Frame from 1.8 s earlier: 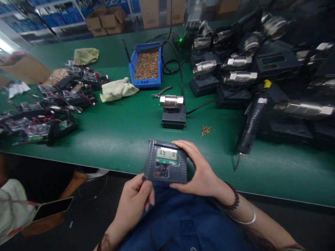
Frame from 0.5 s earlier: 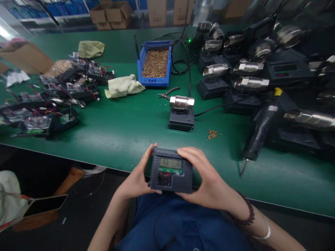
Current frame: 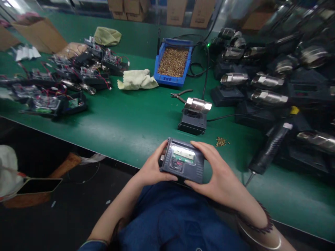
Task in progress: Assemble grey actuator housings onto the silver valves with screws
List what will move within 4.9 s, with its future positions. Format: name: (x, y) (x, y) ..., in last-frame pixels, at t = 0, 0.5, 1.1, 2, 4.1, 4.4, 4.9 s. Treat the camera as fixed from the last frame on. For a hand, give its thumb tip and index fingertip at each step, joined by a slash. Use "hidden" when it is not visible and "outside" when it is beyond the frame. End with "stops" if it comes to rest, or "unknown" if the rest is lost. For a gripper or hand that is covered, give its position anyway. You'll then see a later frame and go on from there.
grey actuator housing with silver valve: (183, 161) (184, 162) (183, 168) (175, 154) (168, 105) stops
grey actuator housing with silver valve: (55, 105) (55, 105) (55, 105) (55, 105) (123, 137) (145, 143) (176, 182)
left hand: (178, 182)/(167, 140) (181, 182)/(169, 139) (176, 176)/(168, 143) (159, 162)/(170, 154) (110, 142)/(106, 136) (139, 141)/(139, 144) (159, 198)/(168, 188)
right hand: (186, 176)/(189, 145) (188, 176)/(189, 145) (188, 180)/(188, 150) (186, 164)/(177, 153) unknown

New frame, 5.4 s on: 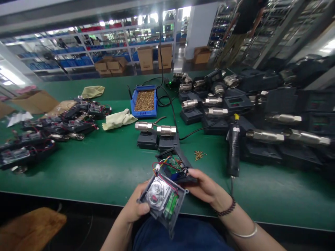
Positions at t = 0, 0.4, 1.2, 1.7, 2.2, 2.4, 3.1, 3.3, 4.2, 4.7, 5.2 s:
grey actuator housing with silver valve: (166, 190) (172, 178) (184, 173) (190, 171) (195, 172) (193, 174) (194, 167) (192, 164) (188, 167) (187, 166) (181, 174)
left hand: (148, 209)/(166, 192) (162, 210)/(162, 175) (172, 171)/(174, 166) (174, 169)/(179, 165) (165, 185)/(174, 185) (165, 174)/(172, 169) (180, 178)/(180, 178) (188, 187)/(186, 192) (182, 182)/(183, 179) (182, 177)/(165, 160) (182, 181)/(173, 166)
right hand: (187, 170)/(175, 171) (180, 144)/(169, 149) (177, 145)/(169, 149) (180, 146)/(168, 150) (180, 146)/(170, 149) (180, 146)/(170, 148) (180, 147)/(169, 151) (181, 147)/(169, 152) (183, 146)/(173, 152) (201, 176)/(187, 159) (206, 176)/(189, 161)

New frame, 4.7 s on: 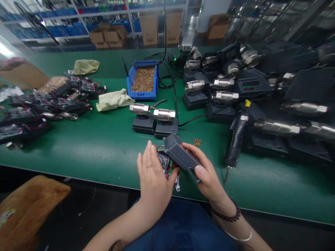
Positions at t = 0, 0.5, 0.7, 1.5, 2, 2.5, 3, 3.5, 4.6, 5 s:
grey actuator housing with silver valve: (177, 161) (179, 163) (180, 164) (166, 172) (165, 176) (166, 178) (167, 183) (165, 185) (164, 175) (166, 170)
left hand: (175, 164)/(158, 147) (175, 168)/(166, 153) (175, 170)/(169, 154) (166, 182)/(145, 156) (166, 187)/(138, 159) (153, 171)/(159, 145) (157, 159)/(161, 160) (155, 159)/(167, 153) (147, 162)/(157, 155) (149, 154)/(159, 150)
right hand: (195, 166)/(183, 146) (201, 166)/(184, 149) (198, 167)/(183, 150) (168, 189)/(171, 159) (168, 192)/(164, 164) (170, 203)/(169, 168) (172, 209)/(172, 174) (172, 212)/(170, 177) (170, 189)/(166, 164) (173, 182)/(170, 157)

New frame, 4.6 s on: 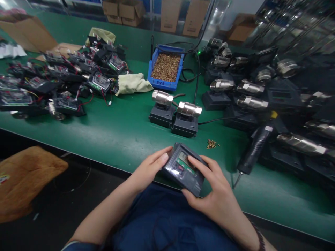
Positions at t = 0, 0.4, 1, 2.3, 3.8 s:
grey actuator housing with silver valve: (184, 169) (185, 165) (184, 168) (182, 180) (175, 161)
left hand: (169, 153)/(174, 148) (172, 145)/(176, 143) (177, 152)/(177, 144) (182, 200)/(173, 170) (170, 158)/(166, 145)
right hand: (187, 184)/(188, 158) (190, 177)/(190, 153) (188, 182)/(188, 156) (187, 199)/(188, 156) (181, 164)/(179, 148)

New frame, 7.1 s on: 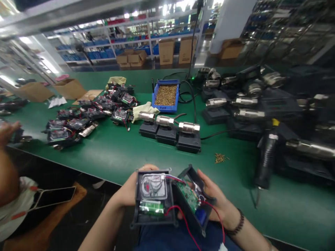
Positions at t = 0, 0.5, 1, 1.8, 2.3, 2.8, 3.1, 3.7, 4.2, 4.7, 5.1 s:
grey actuator housing with silver valve: (166, 199) (189, 169) (195, 158) (192, 162) (196, 165) (192, 162) (192, 161) (194, 169) (190, 180) (191, 181) (192, 177)
left hand: (158, 199)/(160, 178) (176, 183)/(173, 170) (213, 169)/(221, 165) (189, 150)/(186, 156) (194, 165)/(208, 163) (198, 177)/(200, 179) (198, 176)/(202, 172) (194, 176)/(194, 167) (190, 183)/(164, 164) (188, 194)/(162, 167) (187, 194)/(162, 163)
right hand: (194, 169)/(178, 190) (211, 144)/(197, 144) (203, 139)/(200, 145) (207, 140)/(199, 142) (207, 142)/(199, 142) (208, 142)/(199, 143) (210, 144)/(200, 142) (207, 167)/(197, 154) (196, 195)/(191, 168) (194, 193)/(189, 170) (196, 191)/(189, 168)

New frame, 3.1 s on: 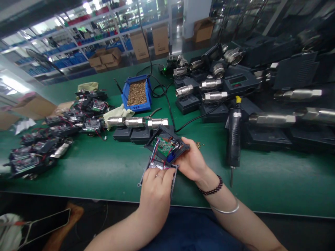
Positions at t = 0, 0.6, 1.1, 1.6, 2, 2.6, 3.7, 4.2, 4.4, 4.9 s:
grey actuator housing with silver valve: (164, 160) (170, 167) (169, 179) (171, 179) (172, 174) (169, 190) (177, 153) stops
grey actuator housing with silver valve: (93, 126) (93, 126) (93, 126) (93, 126) (93, 126) (93, 126) (93, 126) (99, 131) (96, 153) (115, 201)
left hand: (168, 175)/(173, 168) (165, 175)/(165, 165) (164, 183)/(133, 171) (163, 195)/(132, 174) (160, 195)/(132, 171) (149, 193)/(144, 161) (96, 140)/(95, 138) (95, 130)/(94, 128) (95, 153)/(93, 150) (102, 199)/(122, 176)
right hand: (178, 138)/(167, 138) (171, 166)/(163, 153) (168, 194)/(159, 169) (167, 192)/(159, 170) (170, 189)/(159, 168) (168, 202)/(162, 172) unknown

